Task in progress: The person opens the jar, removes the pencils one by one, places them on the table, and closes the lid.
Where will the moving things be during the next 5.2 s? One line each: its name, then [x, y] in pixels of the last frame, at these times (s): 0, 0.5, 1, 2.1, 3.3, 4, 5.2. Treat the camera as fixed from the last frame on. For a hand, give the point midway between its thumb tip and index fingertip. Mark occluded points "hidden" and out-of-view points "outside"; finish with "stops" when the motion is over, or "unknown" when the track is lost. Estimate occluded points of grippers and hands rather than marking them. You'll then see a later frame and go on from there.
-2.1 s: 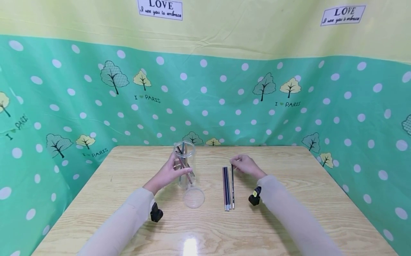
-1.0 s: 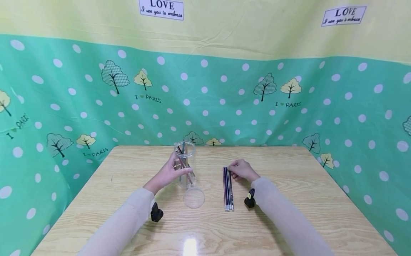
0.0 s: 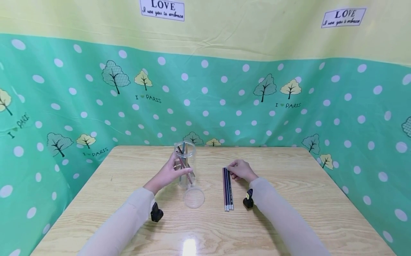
right hand: [226, 169] [226, 168] [229, 162] [216, 147] [184, 151] [173, 152] [174, 153]

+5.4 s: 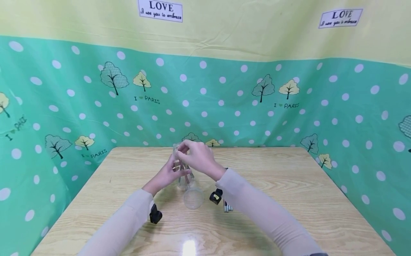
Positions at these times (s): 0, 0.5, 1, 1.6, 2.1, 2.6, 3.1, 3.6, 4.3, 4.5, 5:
red striped pencil: [184, 170] [185, 168] [185, 162] [189, 152] [196, 140] [203, 130] [208, 128] [217, 134] [231, 146] [232, 150] [237, 157]
right hand: [173, 152] [175, 145] [181, 138] [193, 126] [204, 117] [214, 109] [220, 107] [225, 109] [234, 119] [235, 121] [237, 129]

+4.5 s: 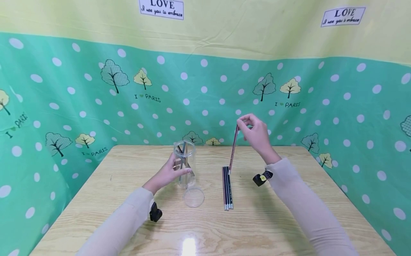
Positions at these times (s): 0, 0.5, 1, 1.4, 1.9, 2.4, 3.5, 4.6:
red striped pencil: [233, 149] [238, 156] [238, 167] [239, 173] [236, 183] [235, 186] [234, 188] [233, 189]
right hand: [236, 120] [238, 128] [237, 141] [237, 149] [233, 157] [232, 163] [229, 169] [228, 169]

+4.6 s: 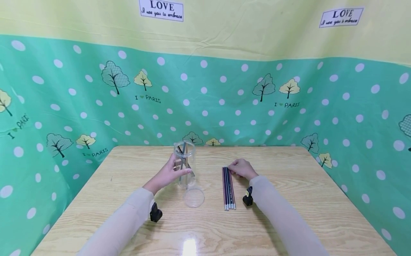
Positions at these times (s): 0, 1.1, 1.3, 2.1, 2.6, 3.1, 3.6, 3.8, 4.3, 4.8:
right hand: [228, 169] [226, 158] [222, 156] [201, 145] [186, 142] [182, 142] stops

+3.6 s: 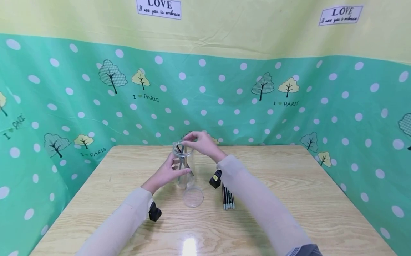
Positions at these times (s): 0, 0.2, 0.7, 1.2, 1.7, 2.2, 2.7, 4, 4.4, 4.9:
teal pencil: [181, 161] [181, 161] [181, 161] [181, 160] [182, 160] [185, 156] [185, 148] [192, 131] [198, 124] [204, 122]
right hand: [179, 142] [179, 143] [178, 143] [179, 143] [179, 141] [182, 136] [186, 127] [199, 108] [207, 102] [215, 98]

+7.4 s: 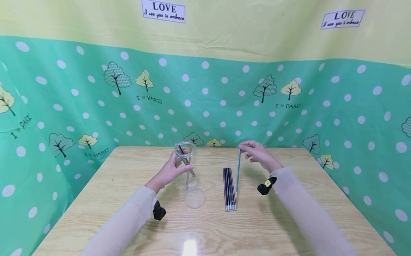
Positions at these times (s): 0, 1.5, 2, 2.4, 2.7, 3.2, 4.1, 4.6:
teal pencil: [238, 172] [235, 188] [235, 189] stops
right hand: [237, 146] [230, 168] [230, 169] [230, 170] [230, 169] [231, 167] [222, 153] [206, 144]

